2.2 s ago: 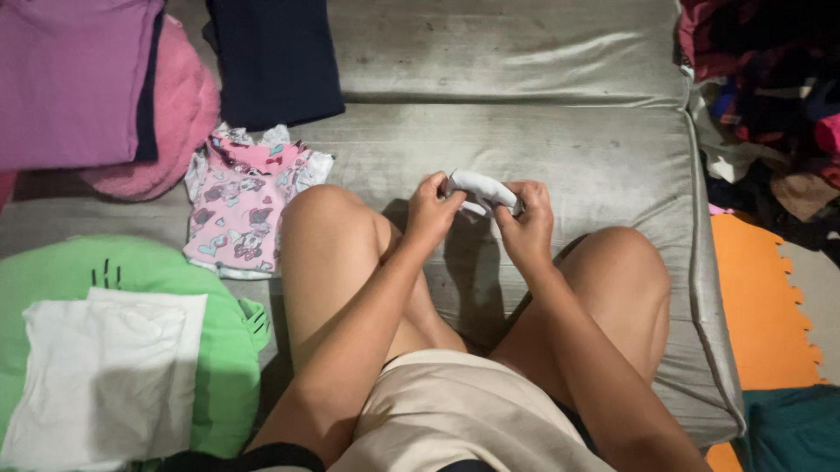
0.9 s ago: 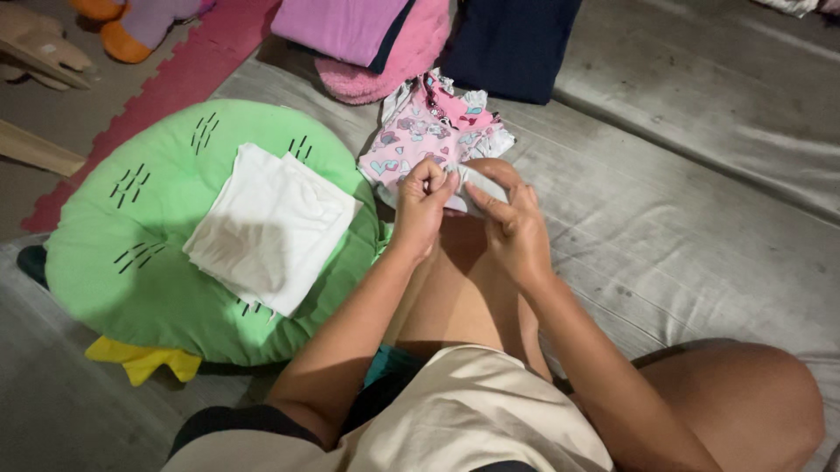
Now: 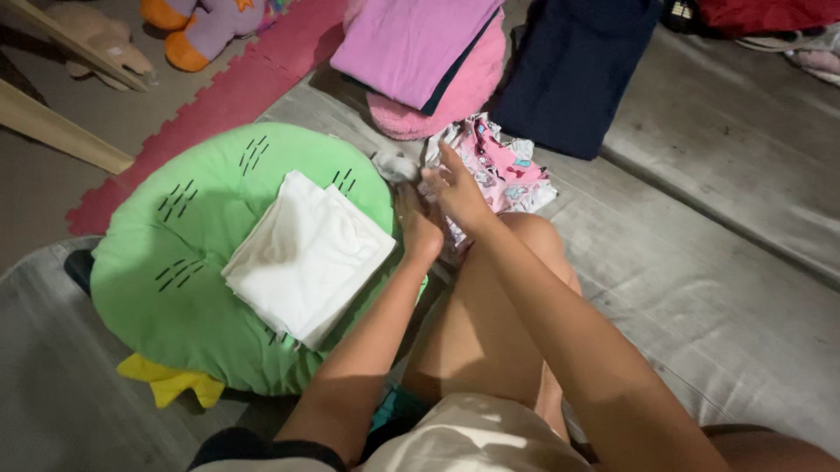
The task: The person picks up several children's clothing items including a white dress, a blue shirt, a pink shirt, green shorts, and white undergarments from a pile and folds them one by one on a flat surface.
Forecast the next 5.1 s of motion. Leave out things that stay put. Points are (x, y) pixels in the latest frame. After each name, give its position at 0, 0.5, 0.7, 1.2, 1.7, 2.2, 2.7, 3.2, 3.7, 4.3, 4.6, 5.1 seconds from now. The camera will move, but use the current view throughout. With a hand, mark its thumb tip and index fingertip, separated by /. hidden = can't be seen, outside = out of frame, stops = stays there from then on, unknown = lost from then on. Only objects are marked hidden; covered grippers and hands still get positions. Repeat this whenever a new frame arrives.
black shorts with white drawstring: hidden hidden hidden outside outside outside (726, 258) (723, 255) (781, 291) (828, 374) (812, 352) (804, 264)
left hand: (439, 196)/(411, 182) (690, 213)/(675, 172) outside outside outside (831, 205)/outside (710, 295)/(742, 252) (650, 301)/(651, 282) (674, 212)/(684, 201) (793, 205)/(767, 194) (750, 159)/(758, 134) (655, 182)/(669, 174)
right hand: (428, 175)/(443, 145) (704, 206)/(697, 185) outside outside outside outside (758, 309)/(804, 288) (690, 335)/(710, 324) outside outside outside outside

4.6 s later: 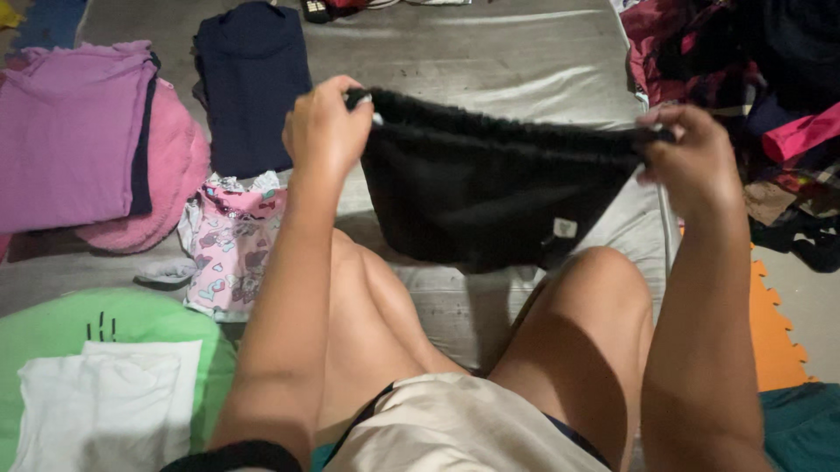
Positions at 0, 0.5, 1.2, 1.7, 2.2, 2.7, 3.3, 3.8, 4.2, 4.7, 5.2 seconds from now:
black shorts with white drawstring: (492, 186) (474, 131) (443, 154) (404, 159) (407, 154) (419, 144) (432, 144) (692, 178) outside (822, 414) outside
left hand: (366, 91)/(359, 72) (361, 137)/(365, 126) (489, 212)/(497, 191) (384, 221)/(387, 225) (354, 201)/(384, 181) (380, 147)/(371, 146) (408, 144)/(387, 128) (701, 170)/(734, 145) (801, 343)/outside (712, 349)/(745, 324) (702, 208)/(724, 173)
right hand: (642, 138)/(646, 112) (590, 192)/(590, 167) (537, 213)/(528, 178) (416, 92)/(400, 63) (460, 223)/(434, 199) (460, 148)/(461, 150) (469, 144)/(494, 131) (676, 209)/(677, 192) outside (764, 393)/(806, 413) (729, 176)/(753, 167)

